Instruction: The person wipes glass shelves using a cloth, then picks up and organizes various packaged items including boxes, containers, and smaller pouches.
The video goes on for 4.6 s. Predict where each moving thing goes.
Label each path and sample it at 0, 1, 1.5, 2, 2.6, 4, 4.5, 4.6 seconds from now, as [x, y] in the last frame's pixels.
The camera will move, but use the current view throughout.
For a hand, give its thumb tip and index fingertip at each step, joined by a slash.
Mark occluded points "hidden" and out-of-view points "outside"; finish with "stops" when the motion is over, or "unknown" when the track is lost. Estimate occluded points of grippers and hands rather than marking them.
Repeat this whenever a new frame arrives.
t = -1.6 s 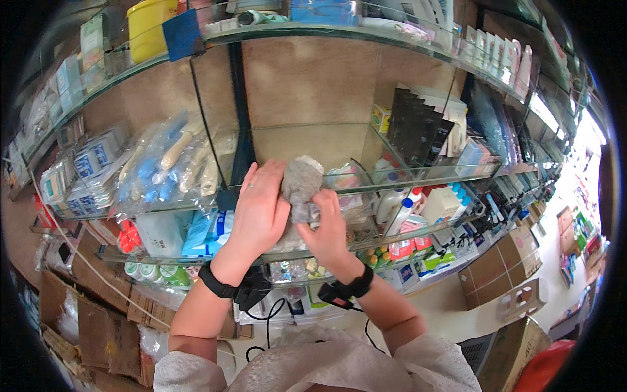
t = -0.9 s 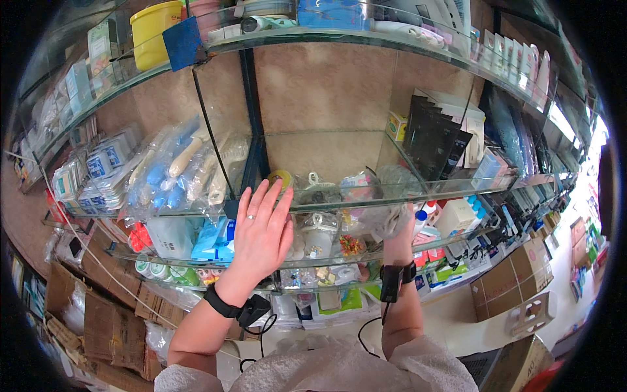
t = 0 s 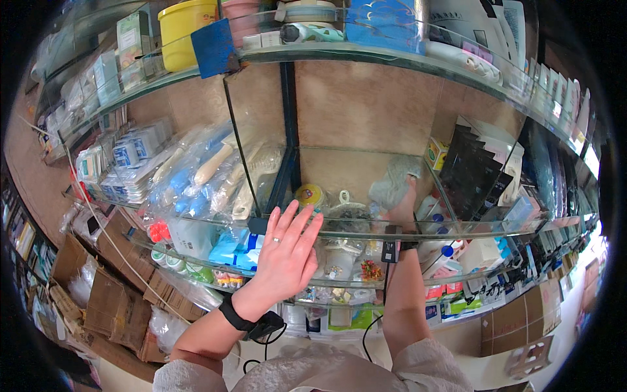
gray cleaning cloth: [394, 182] [322, 183] [425, 213] [349, 224] [304, 266] [440, 283] [420, 296] [402, 299]
left hand: [309, 252]/[320, 218] [309, 250]/[321, 217] [303, 249]/[316, 216] [237, 274]/[238, 248] [249, 261]/[249, 236] [231, 273]/[230, 257] [248, 286]/[252, 280] [252, 291]/[255, 285]
right hand: [407, 175]/[394, 174] [337, 192]/[332, 175] [417, 247]/[427, 221] [354, 251]/[367, 223] [318, 236]/[293, 236] [433, 294]/[442, 274] [424, 301]/[424, 282] [410, 300]/[407, 281]

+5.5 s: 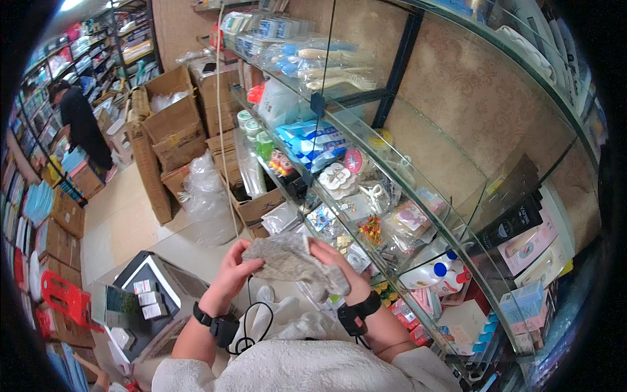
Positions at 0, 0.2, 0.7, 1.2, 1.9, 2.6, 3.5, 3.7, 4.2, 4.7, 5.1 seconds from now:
gray cleaning cloth: [292, 263] [262, 280] [246, 262] [424, 94] [403, 134] [356, 133] [172, 273] [165, 284] [139, 264] stops
left hand: [261, 261]/[254, 249] [231, 281]/[223, 266] [220, 252]/[223, 236] [241, 236]/[251, 233] [252, 219]/[259, 221] [247, 228]/[254, 228] [180, 282]/[185, 273] [170, 302]/[176, 289] [148, 332]/[150, 322] [156, 319]/[160, 318] [183, 286]/[187, 288]
right hand: [311, 244]/[298, 240] [290, 265]/[278, 263] [262, 257]/[261, 220] [422, 91]/[424, 74] [408, 136]/[398, 128] [380, 146]/[371, 135] [181, 280]/[166, 253] [174, 277]/[158, 261] [148, 265]/[141, 257] [175, 273]/[172, 269] [272, 289]/[274, 285]

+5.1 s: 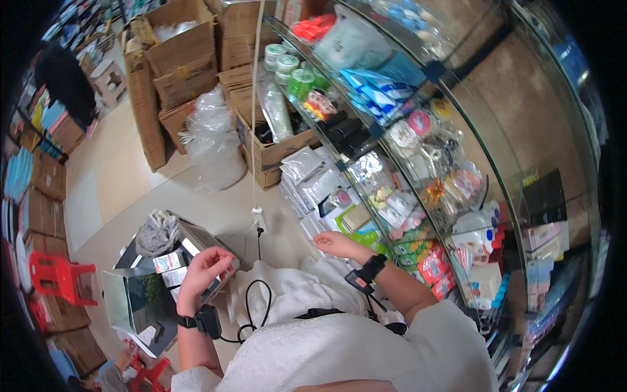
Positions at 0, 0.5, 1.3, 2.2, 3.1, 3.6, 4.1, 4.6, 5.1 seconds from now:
open teal box of sachets: [135, 301] [135, 301] [135, 301] [135, 301] [353, 198] [422, 267] [400, 191] [329, 204] [259, 240]
left hand: [229, 259]/[232, 260] [274, 253]/[271, 260] [129, 335]/[107, 330] [127, 320]/[88, 317] [341, 294]/[283, 171] [366, 329]/[416, 221] [345, 274]/[331, 189] [304, 263]/[282, 204] [235, 286]/[231, 234]
right hand: [315, 247]/[313, 241] [344, 262]/[340, 259] [268, 259]/[266, 254] [279, 259]/[278, 256] [363, 234]/[363, 177] [419, 230]/[413, 190] [413, 228]/[414, 189] [363, 232]/[361, 197] [330, 294]/[318, 268]

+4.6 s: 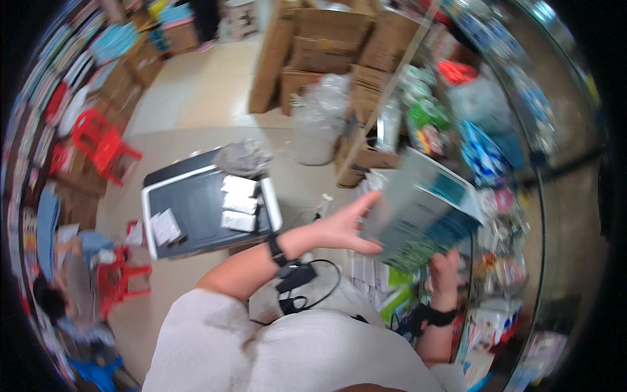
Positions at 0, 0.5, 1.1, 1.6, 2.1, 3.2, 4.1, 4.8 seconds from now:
open teal box of sachets: [423, 213] [344, 218] [370, 244] [452, 238] [403, 242] [231, 179] [171, 150] [177, 165]
left hand: [373, 252]/[379, 194] [302, 239]/[320, 195] [320, 248]/[351, 215] [408, 239]/[441, 195] [377, 239]/[391, 186] [220, 226]/[215, 202] [170, 177]/[149, 166] [176, 182]/[155, 177]
right hand: [427, 254]/[435, 228] [365, 295]/[364, 270] [358, 296]/[366, 268] [429, 286]/[461, 245] [408, 269]/[434, 213] [366, 266]/[368, 238] [363, 274]/[366, 256] [361, 276]/[363, 259]

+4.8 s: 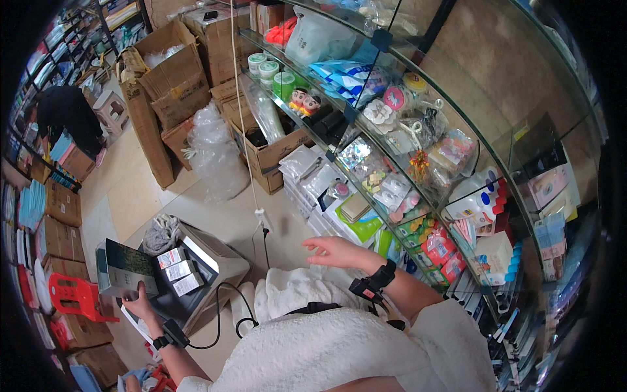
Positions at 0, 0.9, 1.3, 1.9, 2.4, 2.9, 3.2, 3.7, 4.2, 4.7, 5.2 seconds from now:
stack of beige flat cases: [354, 208] [354, 208] [354, 208] [354, 208] [351, 213] [320, 211] [319, 166] [386, 127] [504, 88] [502, 128] [501, 133]
left hand: [137, 283]/[122, 289] [112, 286]/[88, 292] [228, 215]/[221, 185] [348, 218]/[342, 208] [357, 216]/[347, 218] [322, 230]/[308, 224] [312, 198]/[302, 166] [361, 150]/[369, 104] [481, 81]/[504, 64] [485, 123]/[509, 114] [505, 135]/[509, 114]
right hand: [309, 261]/[304, 244] [307, 264]/[302, 248] [324, 253]/[321, 247] [358, 214]/[360, 225] [362, 217]/[357, 223] [326, 231]/[319, 232] [318, 199]/[313, 188] [364, 158]/[360, 147] [406, 199]/[405, 179] [408, 200]/[401, 187] [391, 196]/[384, 185]

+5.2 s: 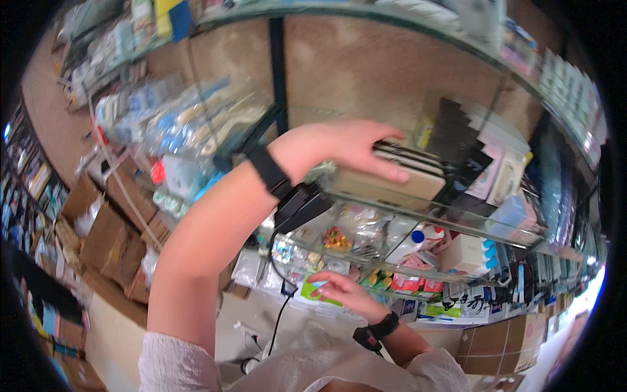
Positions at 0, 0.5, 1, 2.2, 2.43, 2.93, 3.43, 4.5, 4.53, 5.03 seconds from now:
white plastic-wrapped packet: [247, 265] [247, 265] [247, 265] [246, 271] [255, 278] [226, 291] [215, 271] [209, 260] [205, 257] [198, 266]
left hand: [400, 181]/[399, 137] [190, 215]/[201, 199] [235, 297]/[236, 299] [250, 326]/[252, 327] [244, 320]/[247, 322] [225, 304]/[220, 291] [229, 292]/[196, 270] [213, 274]/[215, 245] [207, 268]/[215, 249] [196, 281]/[200, 264]
right hand: [323, 289]/[312, 279] [305, 294]/[299, 291] [263, 305]/[268, 309] [253, 263]/[253, 268] [266, 273]/[266, 279] [254, 300]/[250, 293] [239, 285]/[238, 250] [279, 261]/[276, 246] [281, 260]/[277, 246] [302, 257]/[289, 248]

